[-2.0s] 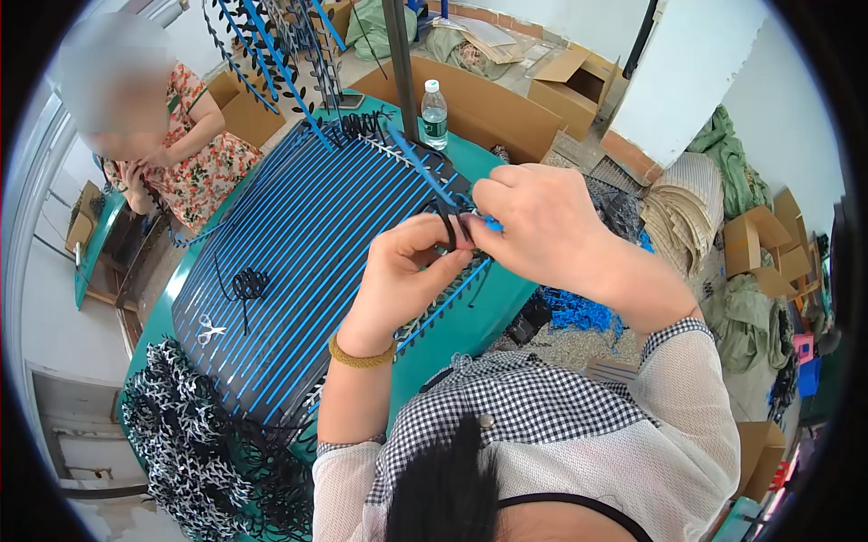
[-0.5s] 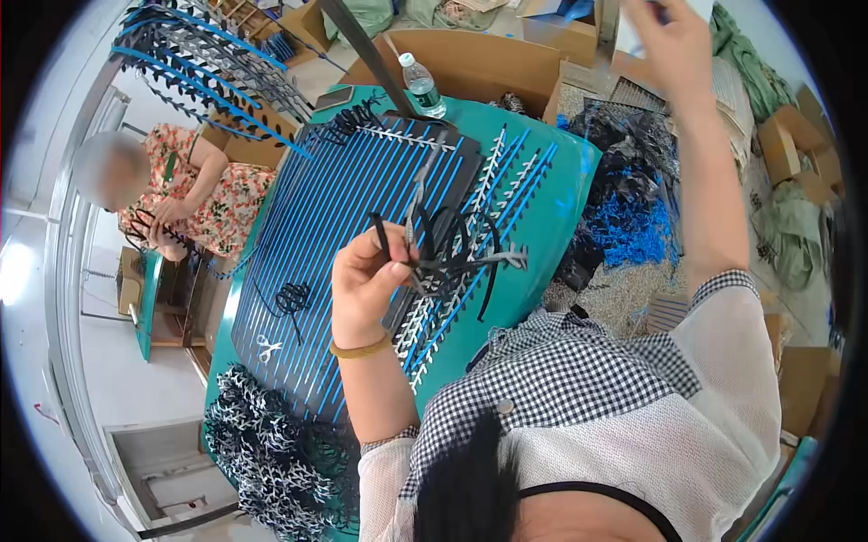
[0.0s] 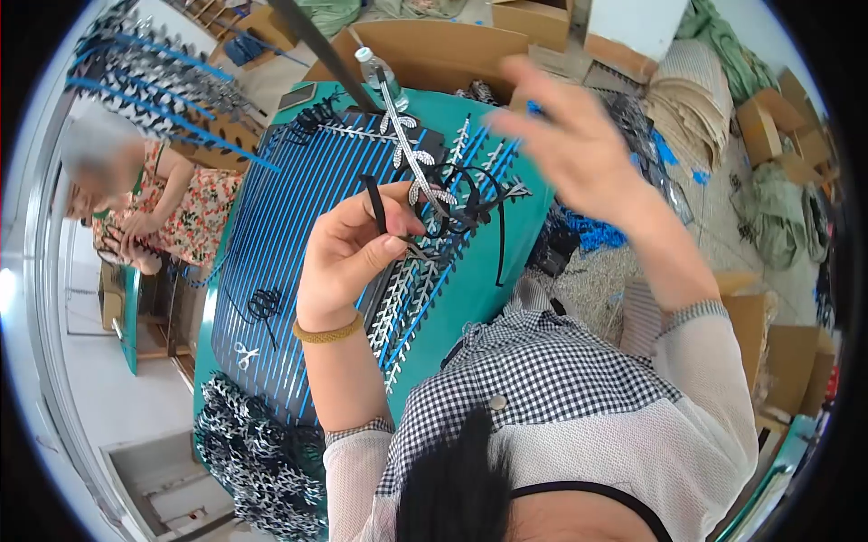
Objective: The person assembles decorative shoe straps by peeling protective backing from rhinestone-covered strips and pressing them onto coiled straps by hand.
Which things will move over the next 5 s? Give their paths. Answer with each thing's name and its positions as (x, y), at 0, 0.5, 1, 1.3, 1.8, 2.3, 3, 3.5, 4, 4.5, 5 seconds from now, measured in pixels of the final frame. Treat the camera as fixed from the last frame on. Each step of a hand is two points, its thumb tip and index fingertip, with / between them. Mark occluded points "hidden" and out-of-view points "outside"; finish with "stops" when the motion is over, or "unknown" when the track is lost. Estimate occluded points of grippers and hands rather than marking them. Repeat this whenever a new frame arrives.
black coiled strap: (464, 201) (282, 204) (237, 195) (296, 157) (438, 41) (639, 52) (501, 150) (464, 151) (392, 141) (469, 128) (526, 112)
rhinestone leaf strip: (414, 163) (413, 188) (360, 226) (395, 224) (493, 135) (642, 114) (542, 252) (541, 222) (486, 216) (459, 227) (483, 217)
left hand: (403, 244)/(405, 225) (242, 240)/(242, 229) (212, 231)/(210, 225) (273, 190)/(269, 176) (335, 47)/(348, 30) (592, 35)/(598, 26) (466, 183)/(491, 174) (443, 178)/(468, 182) (394, 166)/(389, 151) (399, 205)/(408, 185) (459, 235)/(468, 193)
right hand: (545, 141)/(499, 119) (593, 91)/(579, 81) (617, 215)/(605, 188) (598, 257)/(595, 223) (593, 243)/(590, 244) (648, 205)/(639, 202) (540, 228)/(526, 198) (543, 224)/(544, 206) (494, 225)/(485, 207) (466, 246)/(472, 222) (494, 245)/(506, 209)

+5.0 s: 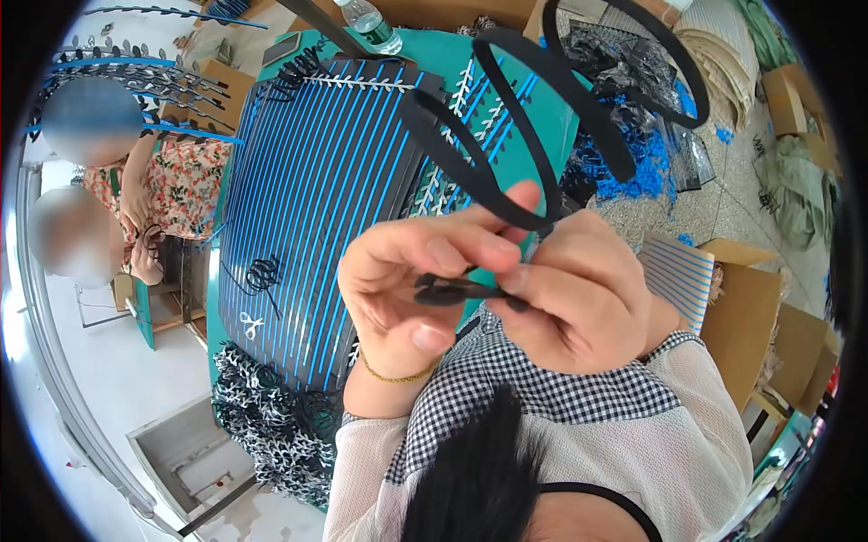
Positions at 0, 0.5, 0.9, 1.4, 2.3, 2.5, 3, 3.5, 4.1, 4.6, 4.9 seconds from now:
black coiled strap: (563, 108) (581, 154) (568, 158) (555, 110) (691, 179) (722, 210) (730, 264) (715, 304) (691, 233) (673, 290) (601, 346)
rhinestone leaf strip: (475, 290) (488, 310) (470, 304) (489, 222) (641, 240) (661, 270) (631, 343) (585, 396) (578, 332) (539, 367) (501, 418)
left hand: (428, 356)/(450, 262) (485, 350)/(471, 285) (451, 335)/(451, 295) (437, 232)/(450, 198) (593, 181)/(617, 172) (600, 197)/(642, 195) (540, 289)/(596, 268) (475, 359)/(538, 360) (581, 375)/(585, 318) (397, 409)/(460, 345) (292, 417)/(350, 404)
right hand: (493, 301)/(514, 271) (516, 304)/(524, 274) (495, 297)/(502, 269) (510, 257)/(503, 217) (639, 269)/(650, 236) (656, 291)/(676, 255) (630, 355)/(658, 316) (606, 375)/(621, 360) (604, 354)/(596, 328) (562, 394)/(603, 322) (572, 406)/(589, 378)

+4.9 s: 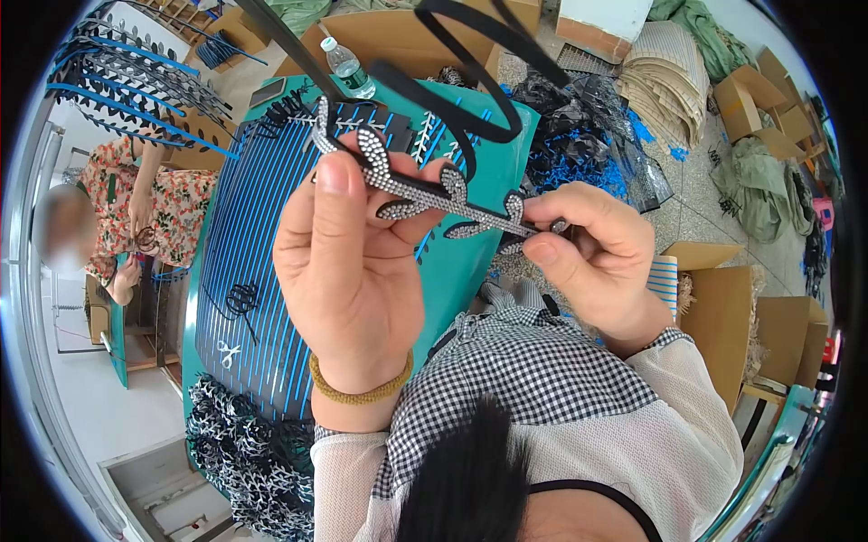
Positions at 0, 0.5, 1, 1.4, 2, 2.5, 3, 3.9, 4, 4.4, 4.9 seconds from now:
black coiled strap: (468, 75) (454, 110) (415, 101) (404, 86) (353, 72) (352, 108) (458, 107) (658, 110) (677, 112) (631, 93) (449, 92)
rhinestone leaf strip: (454, 207) (420, 238) (392, 237) (371, 205) (373, 180) (349, 215) (423, 209) (629, 162) (644, 166) (592, 183) (420, 222)
left hand: (312, 174)/(359, 138) (267, 206)/(308, 173) (244, 215)/(286, 165) (250, 195)/(301, 143) (256, 178)/(295, 137) (230, 211)/(263, 163) (300, 173)/(345, 136) (634, 131)/(641, 127) (623, 120)/(645, 124) (483, 111)/(549, 122) (263, 177)/(317, 156)
right hand: (522, 253)/(523, 211) (495, 247)/(483, 202) (461, 247)/(444, 198) (433, 209)/(424, 180) (444, 255)/(440, 171) (432, 234)/(429, 193) (482, 214)/(472, 175) (629, 226)/(635, 179) (652, 232)/(661, 189) (642, 237)/(657, 209) (519, 256)/(528, 198)

